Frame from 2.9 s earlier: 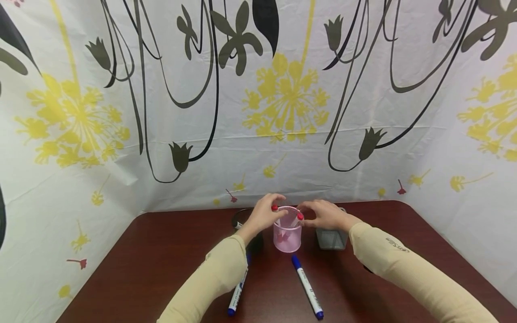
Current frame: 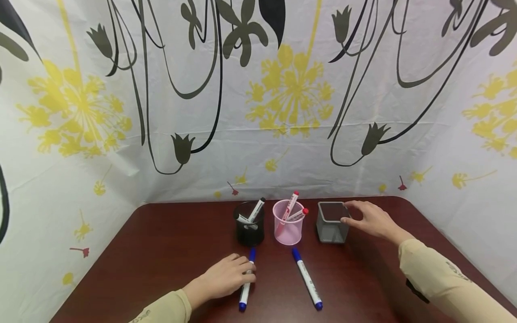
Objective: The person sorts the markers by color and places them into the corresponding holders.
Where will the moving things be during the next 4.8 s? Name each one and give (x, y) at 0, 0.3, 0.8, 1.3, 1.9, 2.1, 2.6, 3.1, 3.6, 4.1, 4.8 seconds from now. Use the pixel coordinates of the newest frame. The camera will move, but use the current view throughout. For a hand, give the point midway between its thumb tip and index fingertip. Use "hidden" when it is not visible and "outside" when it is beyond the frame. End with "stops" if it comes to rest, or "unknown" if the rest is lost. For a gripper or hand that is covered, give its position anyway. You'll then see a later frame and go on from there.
white marker with blue cap: (247, 279) (252, 278) (256, 265) (260, 263) (270, 253) (272, 247) (280, 235) (293, 222) (304, 213) (314, 205) (324, 198)
left hand: (255, 280) (259, 277) (264, 266) (266, 264) (276, 253) (279, 248) (287, 235) (299, 223) (310, 214) (321, 206) (329, 198)

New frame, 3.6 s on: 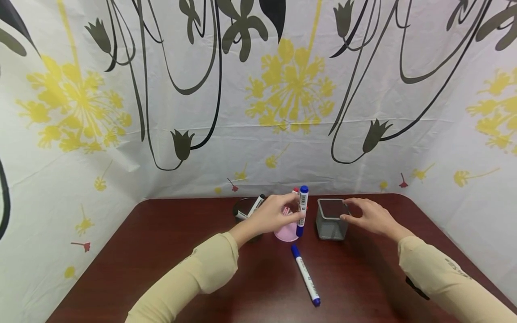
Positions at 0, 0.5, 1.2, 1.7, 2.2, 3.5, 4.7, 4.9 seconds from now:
white marker with blue cap: (302, 211) (312, 203) (322, 196) (325, 191) (330, 188) (338, 185) (331, 202) (330, 206)
left hand: (309, 212) (320, 204) (328, 195) (332, 189) (339, 186) (346, 183) (338, 201) (336, 204)

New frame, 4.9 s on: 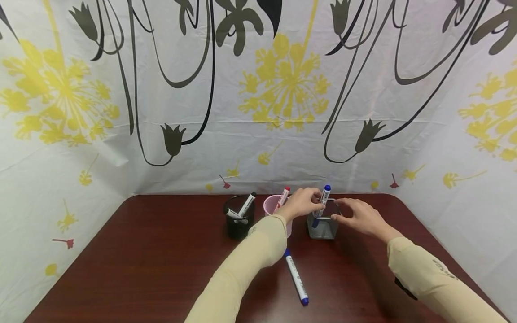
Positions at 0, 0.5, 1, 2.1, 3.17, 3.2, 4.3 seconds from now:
white marker with blue cap: (322, 205) (330, 217) stops
left hand: (328, 203) (326, 202) (318, 209) (302, 275) (303, 287) (303, 287) (315, 277)

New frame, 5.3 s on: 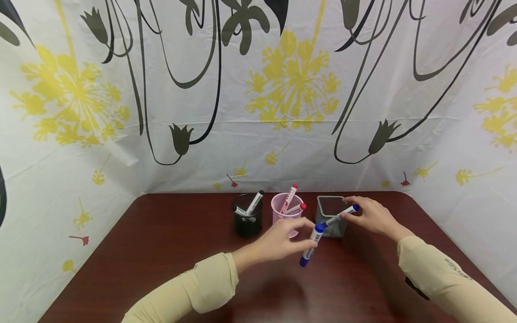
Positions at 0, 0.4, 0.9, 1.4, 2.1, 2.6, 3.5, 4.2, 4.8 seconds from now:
white marker with blue cap: (312, 245) (309, 231) (311, 222) (310, 215) (314, 206) (315, 201) (323, 193) (328, 189) (330, 187)
left hand: (322, 239) (320, 224) (320, 215) (319, 207) (323, 197) (325, 193) (334, 184) (339, 180) (342, 177)

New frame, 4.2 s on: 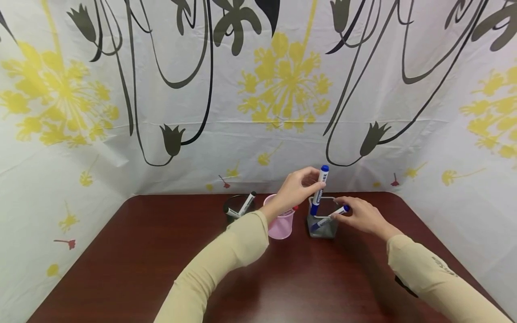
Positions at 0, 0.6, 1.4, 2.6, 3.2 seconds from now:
white marker with blue cap: (319, 190) (322, 188) (325, 187) (318, 206) (317, 216)
left hand: (330, 181) (333, 178) (336, 179) (328, 195) unknown

